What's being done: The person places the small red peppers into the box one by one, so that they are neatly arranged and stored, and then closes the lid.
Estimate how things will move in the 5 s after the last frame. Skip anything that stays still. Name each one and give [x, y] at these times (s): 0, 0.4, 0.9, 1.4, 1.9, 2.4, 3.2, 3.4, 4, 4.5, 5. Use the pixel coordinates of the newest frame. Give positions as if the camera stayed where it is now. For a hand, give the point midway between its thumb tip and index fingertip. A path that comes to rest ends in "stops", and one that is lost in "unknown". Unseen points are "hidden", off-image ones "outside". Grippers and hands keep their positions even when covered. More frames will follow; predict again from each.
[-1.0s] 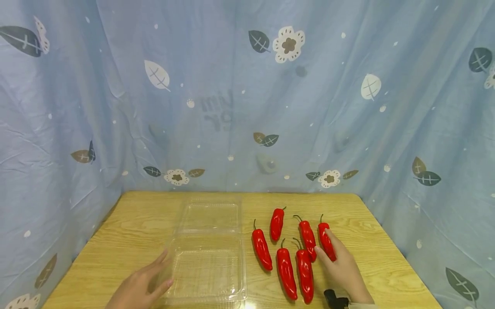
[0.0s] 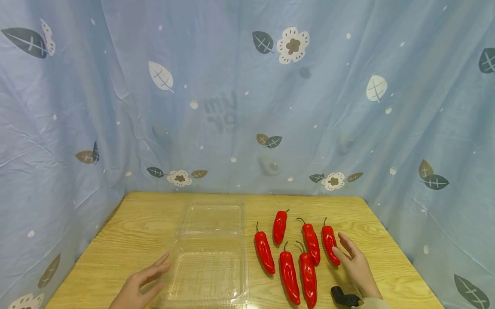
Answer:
red chili pepper: [330, 245] [330, 245] [330, 243] [331, 242] [333, 242] [336, 243] [335, 239] [332, 237] [327, 233] [318, 230] [307, 231]
right hand: [338, 240] [336, 241] [332, 239] [332, 239] [336, 241] [340, 243] [338, 238] [336, 236] [332, 233] [324, 233] [313, 234]

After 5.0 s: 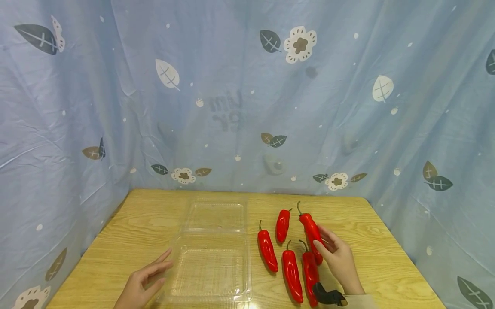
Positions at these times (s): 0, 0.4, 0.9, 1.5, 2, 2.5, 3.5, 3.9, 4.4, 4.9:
red chili pepper: [312, 230] [297, 234] [278, 239] [255, 247] [236, 256] [221, 261] [204, 276] [205, 279] [206, 285] [206, 287]
right hand: [317, 234] [301, 238] [282, 242] [257, 249] [237, 258] [223, 263] [204, 278] [205, 282] [205, 290] [206, 290]

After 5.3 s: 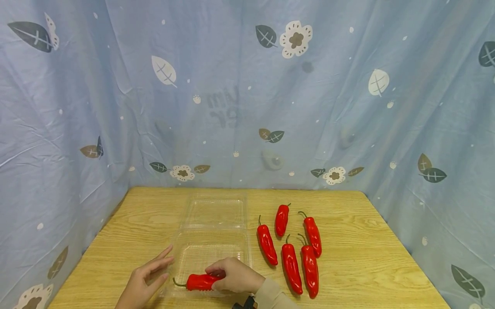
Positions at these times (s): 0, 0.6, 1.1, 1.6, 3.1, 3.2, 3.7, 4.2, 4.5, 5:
right hand: [209, 284] [206, 277] [207, 264] [222, 251] [305, 224] [309, 224] [320, 227] [320, 229] [318, 230] [316, 232]

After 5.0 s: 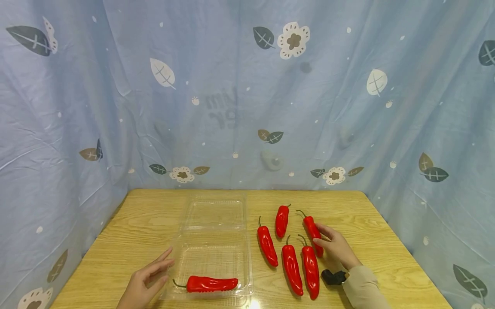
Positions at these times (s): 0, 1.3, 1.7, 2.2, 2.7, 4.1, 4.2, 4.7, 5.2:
red chili pepper: [314, 234] [318, 233] [320, 233] [320, 232] [320, 229] [290, 229] [286, 228] [261, 237] [245, 238]
right hand: [316, 232] [323, 234] [324, 234] [326, 233] [325, 231] [295, 234] [292, 235] [267, 241] [250, 242]

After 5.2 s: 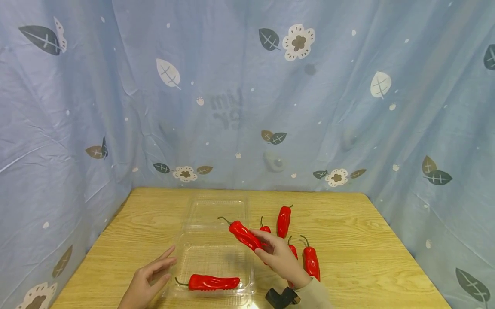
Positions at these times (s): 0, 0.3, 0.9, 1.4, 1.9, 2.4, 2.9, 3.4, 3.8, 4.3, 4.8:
red chili pepper: [247, 237] [240, 238] [227, 243] [220, 247] [217, 254] [217, 260] [218, 264] [219, 267] stops
right hand: [252, 241] [245, 242] [232, 247] [223, 251] [220, 256] [220, 261] [220, 266] [220, 267] [220, 263] [222, 255] [237, 243]

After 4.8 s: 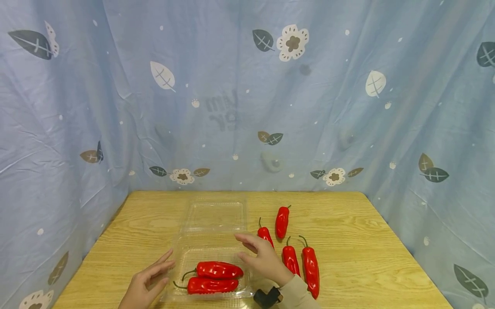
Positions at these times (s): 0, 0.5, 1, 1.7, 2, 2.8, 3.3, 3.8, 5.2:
right hand: [235, 245] [263, 239] [293, 242] [316, 250] [315, 253] [312, 261] [312, 263] [313, 263] [316, 258]

